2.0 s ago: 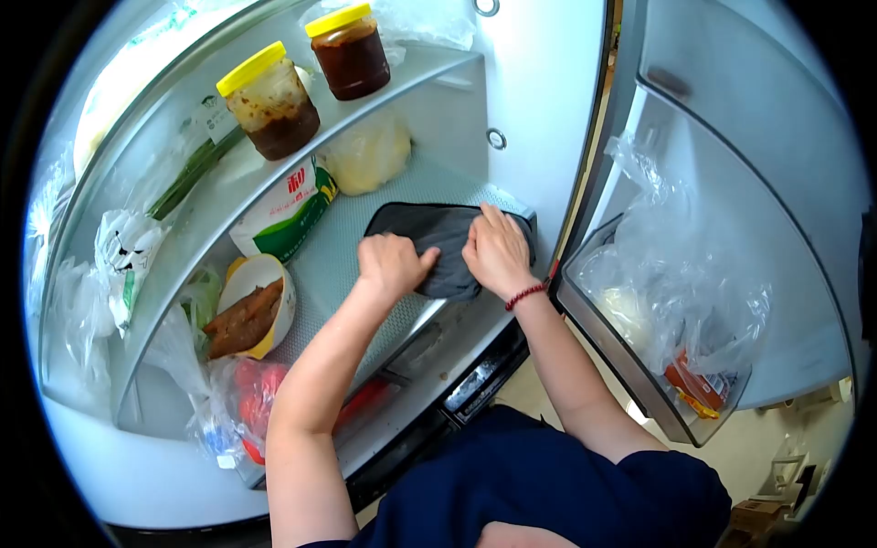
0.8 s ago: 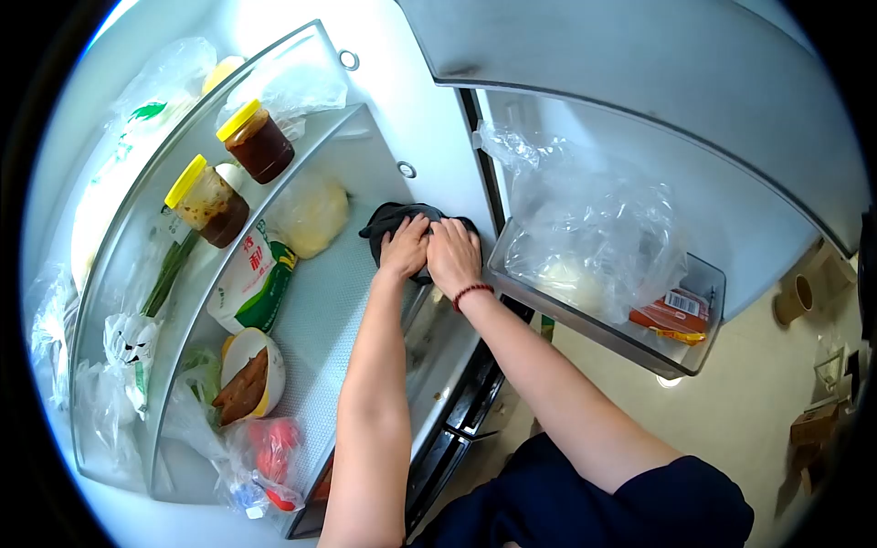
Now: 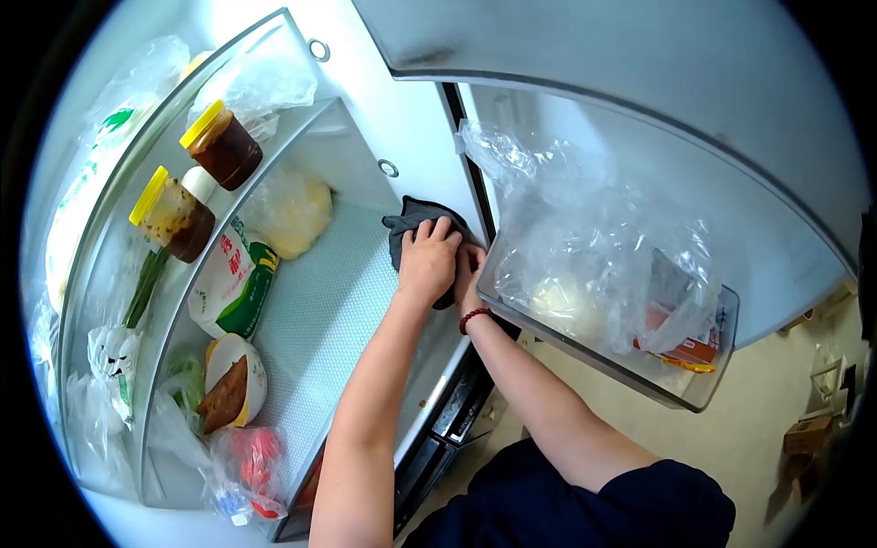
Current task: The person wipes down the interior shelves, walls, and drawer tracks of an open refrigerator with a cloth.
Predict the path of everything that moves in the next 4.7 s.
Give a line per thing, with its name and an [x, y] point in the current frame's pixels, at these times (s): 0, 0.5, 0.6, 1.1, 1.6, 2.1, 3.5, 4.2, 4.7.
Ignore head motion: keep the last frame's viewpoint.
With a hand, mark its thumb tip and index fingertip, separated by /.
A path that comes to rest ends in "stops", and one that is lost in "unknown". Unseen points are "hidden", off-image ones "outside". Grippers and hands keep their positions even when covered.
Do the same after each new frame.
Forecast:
gray and yellow cleaning cloth: [429, 240] [414, 266] [400, 267] [388, 240] [351, 321] [335, 380] [441, 297] [469, 291] [419, 410]
left hand: [453, 252]/[455, 239] [397, 302]/[380, 278] [379, 301]/[359, 277] [381, 305]/[345, 276] [326, 376]/[297, 354] [303, 397]/[287, 377] [360, 384]/[348, 358] stops
right hand: [465, 253]/[466, 249] [410, 267]/[400, 259] [379, 260]/[363, 245] [354, 255]/[376, 214] [339, 348]/[339, 317] [343, 414]/[324, 388] [411, 318]/[422, 296] [461, 308]/[458, 291] [424, 444]/[414, 438]

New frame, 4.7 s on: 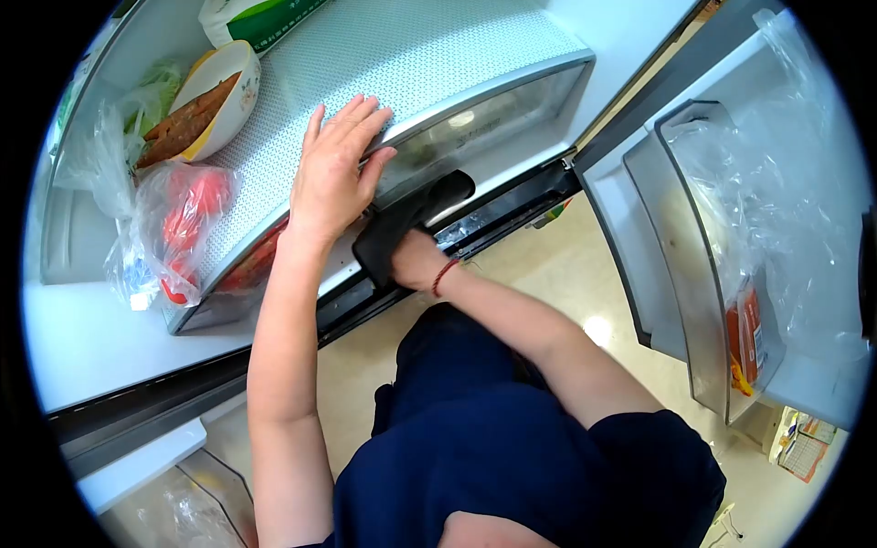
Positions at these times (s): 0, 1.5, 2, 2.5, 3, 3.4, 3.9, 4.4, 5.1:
gray and yellow cleaning cloth: [408, 222] [284, 312] [287, 315] [300, 347] [312, 388] [278, 344] [305, 324] [389, 356] [318, 366]
left hand: [384, 152]/[391, 112] [280, 335]/[257, 315] [294, 329]/[258, 315] [312, 368]/[300, 358] [306, 404]/[301, 400] [291, 365]/[263, 363] [317, 332]/[309, 324] [382, 354]/[367, 351] [311, 371]/[312, 370]
right hand: [393, 263]/[384, 251] [308, 334]/[289, 308] [298, 320]/[280, 286] [324, 357]/[315, 358] [318, 376]/[312, 371] [308, 363]/[274, 352] [332, 330]/[317, 325] [384, 350]/[385, 343] [327, 381]/[304, 365]

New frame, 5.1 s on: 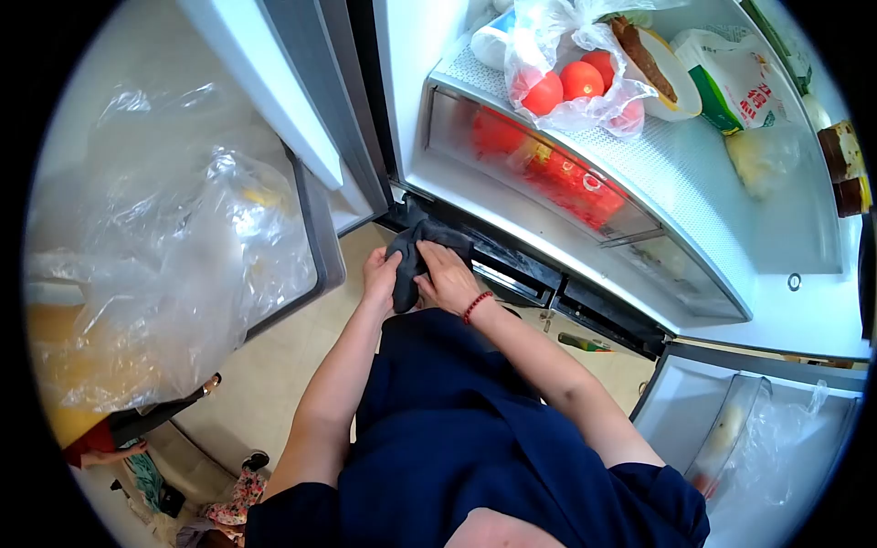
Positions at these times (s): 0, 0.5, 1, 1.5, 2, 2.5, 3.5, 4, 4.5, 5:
gray and yellow cleaning cloth: [418, 258] [443, 259] [515, 288] [513, 221] [624, 289] [611, 275] [600, 371] [612, 306] [617, 321] [611, 313]
left hand: [397, 251]/[397, 250] [433, 261]/[429, 250] [511, 263]/[507, 251] [503, 244]/[515, 216] [620, 295]/[637, 281] [596, 294]/[610, 277] [617, 345]/[618, 348] [615, 317]/[636, 309] [623, 326]/[639, 322] [608, 311]/[629, 305]
right hand: [419, 278]/[421, 246] [452, 273]/[450, 254] [551, 290]/[554, 277] [522, 243]/[529, 226] [642, 293]/[645, 289] [620, 290]/[625, 285] [611, 367]/[610, 365] [652, 289]/[655, 288] [625, 300]/[648, 291] [617, 301]/[646, 288]

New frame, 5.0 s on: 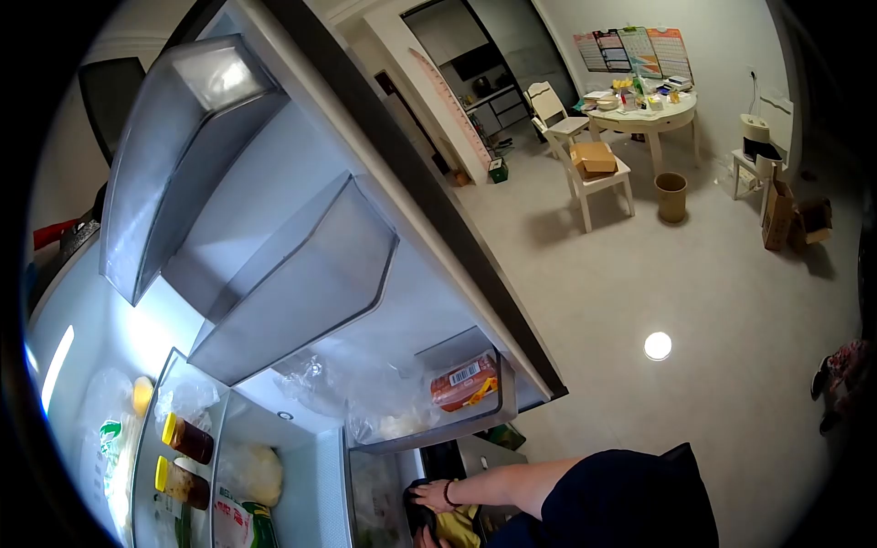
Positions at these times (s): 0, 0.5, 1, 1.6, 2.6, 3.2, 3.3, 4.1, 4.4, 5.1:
gray and yellow cleaning cloth: [447, 521] [445, 524] [442, 523] [442, 534] [439, 545] outside outside outside [435, 540] [440, 541]
left hand: [444, 538]/[427, 528] outside/[423, 532] outside [448, 543]/[426, 542] outside outside outside outside outside outside
right hand: [438, 514]/[411, 501] [439, 513]/[412, 497] [435, 505]/[414, 495] [429, 529]/[425, 525] outside outside outside [438, 535]/[426, 538] [424, 537]/[417, 533] [435, 546]/[430, 542]

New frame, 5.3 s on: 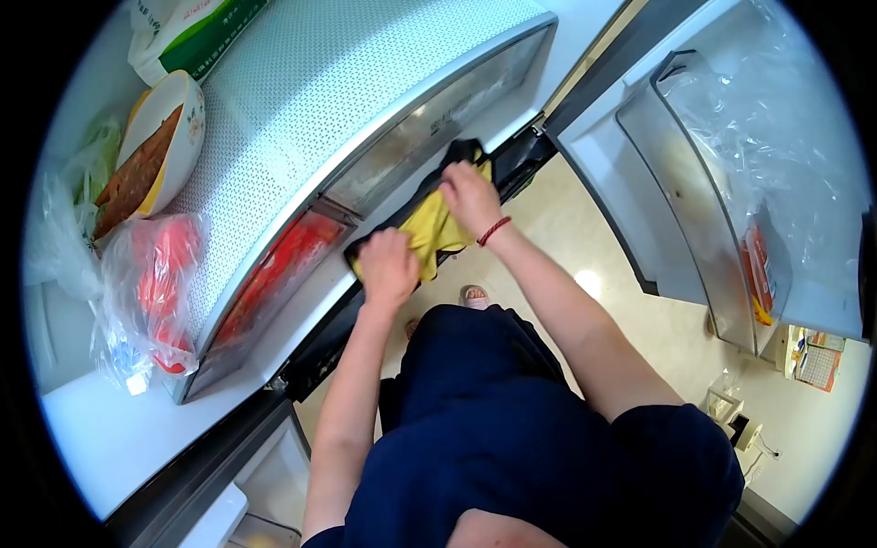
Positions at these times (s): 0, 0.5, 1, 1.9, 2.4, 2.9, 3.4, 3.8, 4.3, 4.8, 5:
gray and yellow cleaning cloth: [425, 222] [412, 227] [372, 280] [370, 271] [368, 279] [372, 269] [376, 268] [401, 246] [361, 289] [371, 277] [371, 271]
left hand: [410, 252]/[406, 245] [394, 260]/[382, 241] [346, 294]/[328, 283] [344, 292]/[333, 278] [343, 294]/[329, 277] [345, 280]/[333, 271] [332, 291]/[324, 287] [392, 265]/[386, 256] [340, 328]/[322, 316] [345, 301]/[336, 294] [351, 298]/[343, 285]
right hand: [445, 186]/[448, 178] [425, 197]/[426, 177] [359, 273]/[344, 248] [371, 269]/[352, 245] [372, 273]/[353, 249] [391, 267]/[377, 239] [363, 293]/[341, 261] [440, 240]/[416, 213] [383, 284]/[358, 263] [401, 247]/[389, 223] [407, 238]/[394, 211]

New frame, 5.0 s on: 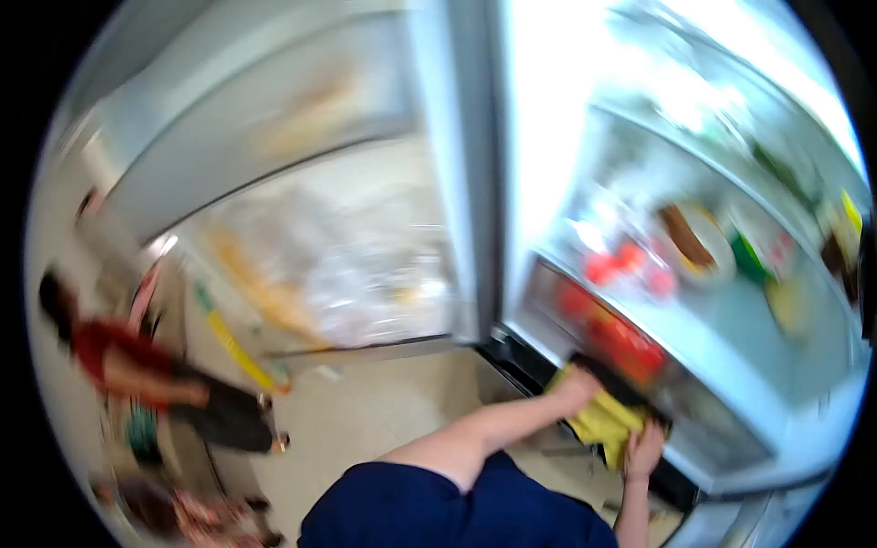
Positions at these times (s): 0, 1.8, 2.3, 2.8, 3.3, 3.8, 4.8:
gray and yellow cleaning cloth: [607, 411] [627, 426] [635, 429] [647, 439] [625, 434] [635, 418] [647, 434]
left hand: [586, 399]/[592, 391] [607, 413]/[614, 405] [615, 412]/[620, 406] [613, 421]/[628, 412] [603, 413]/[614, 405] [610, 425]/[632, 402] [607, 422]/[629, 402]
right hand: [634, 432]/[650, 418] [668, 451]/[671, 445] [658, 449]/[662, 440] [663, 459]/[672, 449] [635, 464]/[638, 460] [639, 429]/[638, 431] [672, 451]/[672, 444]

